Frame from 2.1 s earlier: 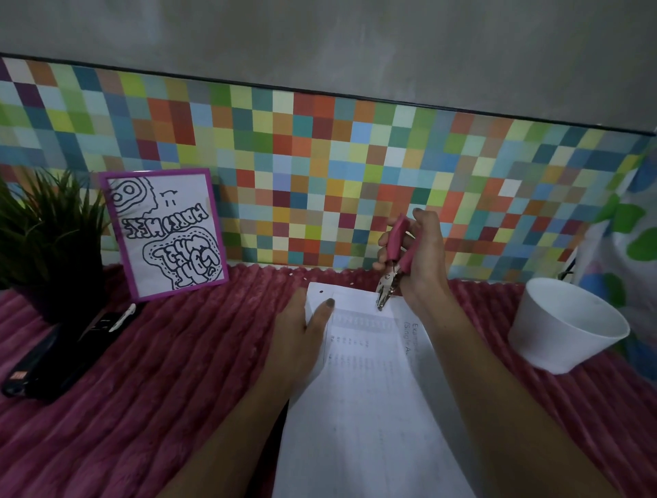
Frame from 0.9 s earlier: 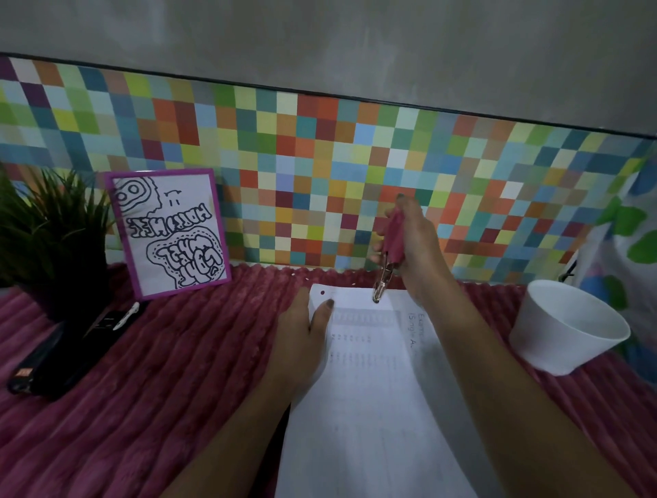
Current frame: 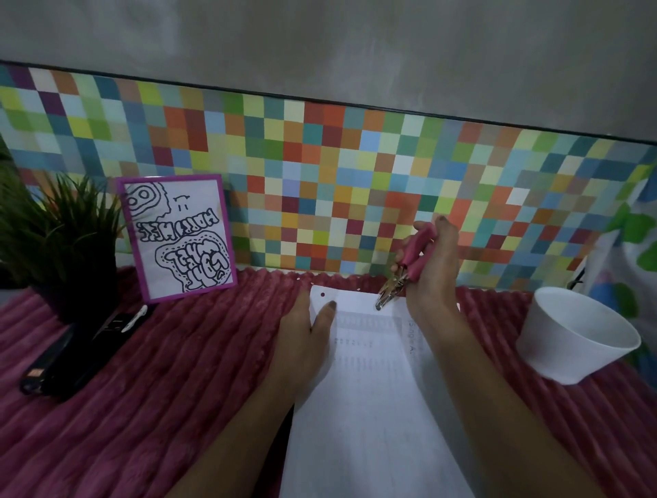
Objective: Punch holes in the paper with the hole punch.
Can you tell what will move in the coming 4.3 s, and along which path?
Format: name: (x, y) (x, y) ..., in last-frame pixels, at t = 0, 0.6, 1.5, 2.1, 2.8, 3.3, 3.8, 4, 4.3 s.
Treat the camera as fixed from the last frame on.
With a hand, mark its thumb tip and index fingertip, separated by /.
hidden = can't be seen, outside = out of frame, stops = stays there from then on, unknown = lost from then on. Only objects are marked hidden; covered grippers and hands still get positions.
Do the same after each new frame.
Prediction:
pink-handled hole punch: (404, 270) (400, 263) (398, 265) (401, 267) (413, 257) (441, 260) (451, 256) (453, 258) (444, 256)
paper sheet with printed table: (372, 398) (378, 393) (378, 399) (375, 400) (379, 401) (378, 401) (378, 401) (378, 403) (383, 406)
left hand: (332, 299)/(318, 292) (361, 291)/(366, 287) (367, 292)/(369, 296) (366, 295)/(369, 296) (362, 290)/(370, 293) (358, 288)/(366, 295) (357, 288)/(364, 293) (357, 289)/(363, 292) (362, 288)/(366, 292)
right hand: (430, 220)/(411, 229) (423, 217)/(406, 222) (418, 217)/(399, 217) (416, 223)/(403, 227) (428, 209)/(407, 207) (451, 211)/(429, 217) (481, 208)/(448, 215) (487, 206)/(452, 215) (462, 203)/(430, 215)

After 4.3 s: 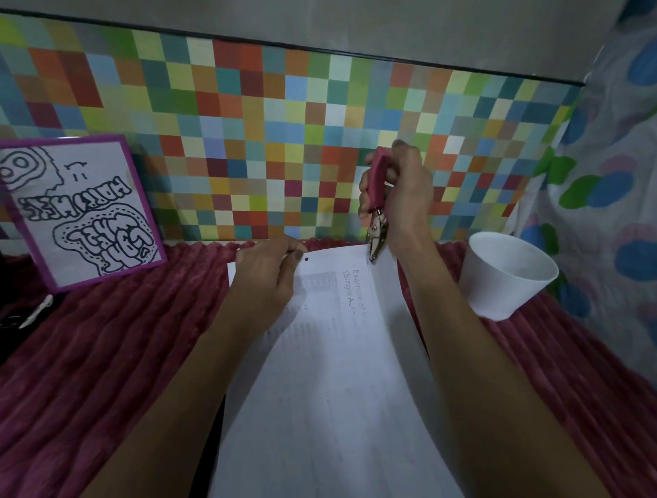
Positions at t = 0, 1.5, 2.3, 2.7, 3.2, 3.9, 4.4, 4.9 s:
pink-handled hole punch: (378, 207) (378, 215) (378, 209) (384, 206) (411, 159) (392, 223) (358, 283) (230, 379)
paper sheet with printed table: (326, 365) (339, 357) (355, 353) (346, 349) (341, 352) (306, 324) (152, 362) (74, 425)
left hand: (297, 250)/(304, 254) (358, 252)/(361, 247) (364, 254)/(362, 254) (358, 243)/(352, 246) (348, 252)/(346, 255) (246, 256)/(228, 253) (106, 304)/(119, 293) (47, 339)/(25, 314)
right hand: (391, 149)/(361, 165) (389, 161)/(372, 182) (381, 147)/(364, 166) (398, 137)/(376, 157) (373, 156)/(380, 146) (368, 217)/(350, 201) (302, 225)/(312, 254) (163, 328)/(194, 340)

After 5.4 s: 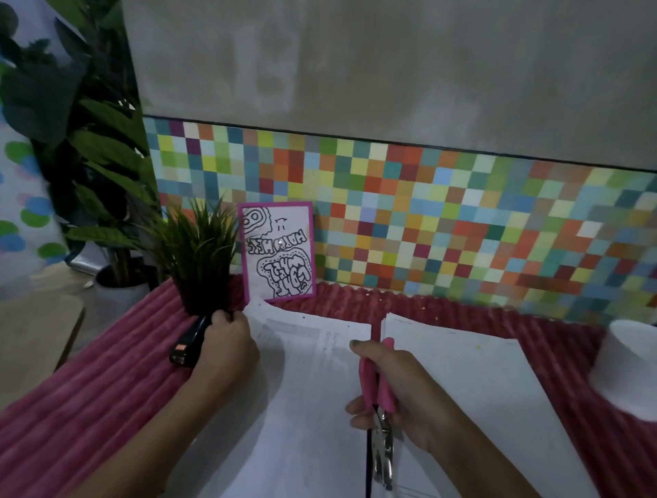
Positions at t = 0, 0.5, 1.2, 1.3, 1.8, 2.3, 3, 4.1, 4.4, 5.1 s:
pink-handled hole punch: (379, 409) (495, 356) (446, 338) (446, 337) (442, 328) (445, 321) (452, 318) (451, 315) (449, 314) (442, 264)
paper sheet with printed table: (293, 402) (284, 375) stops
paper sheet with yellow mark: (474, 406) (474, 406) (465, 400) (465, 399) (474, 400) (479, 403) (489, 404) (483, 404) (473, 402) (459, 382)
left hand: (237, 340)/(235, 333) (341, 299)/(343, 296) (404, 323)/(404, 320) (407, 321)/(407, 319) (409, 311)/(411, 300) (417, 308)/(418, 306) (408, 295)/(422, 295) (419, 307)/(422, 303) (415, 314)/(415, 325) (410, 313)/(413, 321)
right hand: (345, 348)/(357, 361) (448, 303)/(446, 312) (440, 360)/(452, 353) (440, 361)/(453, 353) (429, 338)/(426, 310) (431, 324)/(438, 294) (438, 323)/(437, 312) (431, 319)/(425, 301) (433, 319)/(429, 303) (475, 221)/(446, 217)

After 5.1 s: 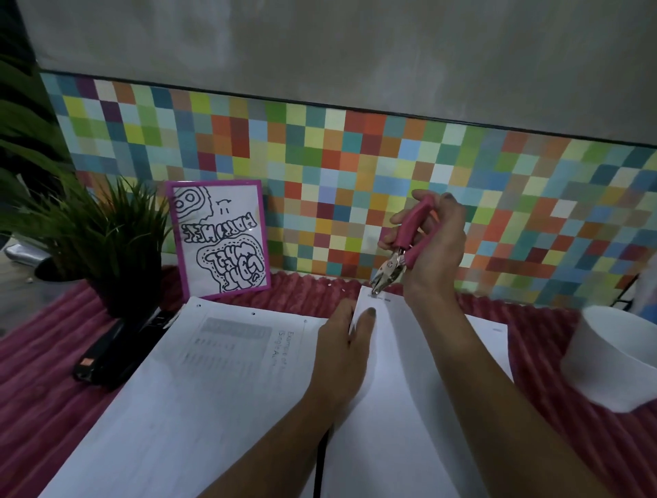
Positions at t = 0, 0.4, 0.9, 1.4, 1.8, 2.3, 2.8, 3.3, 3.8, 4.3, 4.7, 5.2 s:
pink-handled hole punch: (403, 249) (406, 252) (408, 251) (398, 253) (398, 255) (398, 259) (401, 264) (390, 267) (443, 261) (441, 261) (441, 265) (435, 266)
left hand: (368, 307)/(372, 316) (367, 307)/(368, 325) (367, 307)/(376, 306) (367, 307)/(376, 304) (369, 308)/(378, 308) (371, 307)/(375, 313) (367, 305)/(363, 330) (362, 303)/(357, 331) (356, 301)/(353, 329) (356, 299)/(351, 328) (356, 301)/(351, 330) (421, 298)/(414, 278)
right hand: (439, 199)/(409, 195) (439, 203)/(405, 199) (437, 202)/(405, 197) (428, 204)/(397, 198) (429, 208)/(397, 208) (429, 210)/(397, 220) (425, 219)/(401, 229) (400, 209)/(375, 220) (464, 201)/(433, 216) (459, 203)/(429, 218) (458, 213)/(436, 226) (445, 212)/(424, 230)

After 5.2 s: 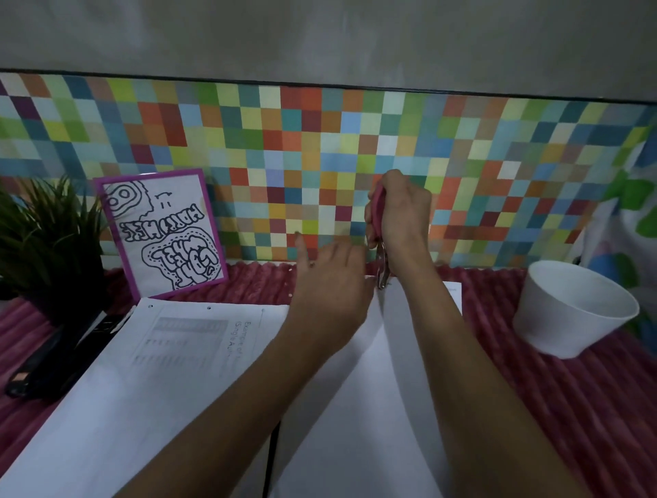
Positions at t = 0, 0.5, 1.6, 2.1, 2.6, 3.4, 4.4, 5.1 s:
pink-handled hole punch: (380, 238) (387, 237) (463, 242) (436, 246) (420, 246) (457, 252) (451, 256) (449, 259)
paper sheet with yellow mark: (368, 380) (376, 377) (388, 389) (388, 394) (388, 394) (387, 395) (386, 396) (397, 400)
left hand: (369, 272)/(363, 252) (387, 275)/(382, 276) (382, 292)/(382, 299) (386, 294)/(385, 302) (388, 293)/(387, 298) (385, 296)/(382, 301) (383, 293)/(381, 299) (431, 297)/(428, 288)
right hand: (383, 183)/(366, 203) (390, 182)/(371, 199) (483, 185)/(449, 197) (457, 194)/(424, 201) (445, 196)/(414, 203) (472, 191)/(441, 210) (467, 199)/(437, 215) (460, 210)/(438, 224)

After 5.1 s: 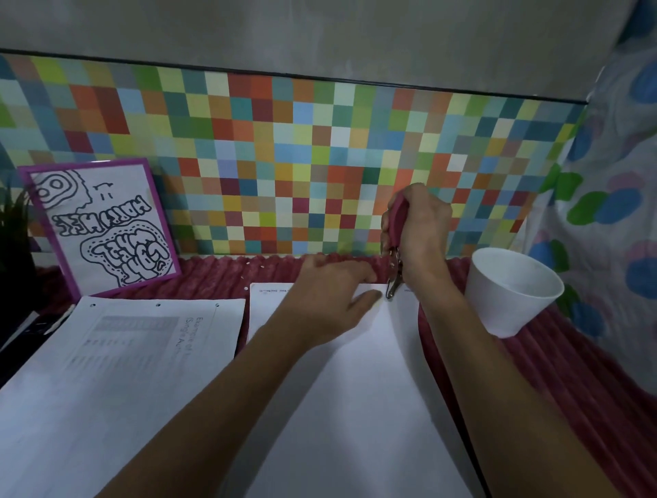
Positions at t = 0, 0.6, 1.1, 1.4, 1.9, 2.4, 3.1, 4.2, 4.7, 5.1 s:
pink-handled hole punch: (395, 247) (395, 243) (412, 229) (411, 261) (448, 257) (308, 264) (220, 267) (288, 241) (347, 297) (346, 297)
paper sheet with yellow mark: (347, 385) (356, 388) (354, 394) (360, 389) (354, 367) (43, 426) (16, 448) (56, 454) stops
left hand: (379, 284)/(378, 276) (385, 279)/(382, 283) (366, 291)/(362, 299) (370, 273)/(367, 280) (275, 280)/(264, 290) (54, 352)/(53, 298) (1, 399)/(3, 407) (71, 339)/(59, 322) (278, 294)/(276, 289) (284, 279)/(278, 275)
right hand: (405, 199)/(385, 214) (399, 193)/(377, 204) (393, 174)/(386, 190) (396, 276)/(377, 267) (418, 253)/(398, 234) (285, 247)/(269, 243) (222, 282)/(218, 283) (281, 258)/(283, 257) (344, 308)/(358, 306) (344, 306)/(359, 309)

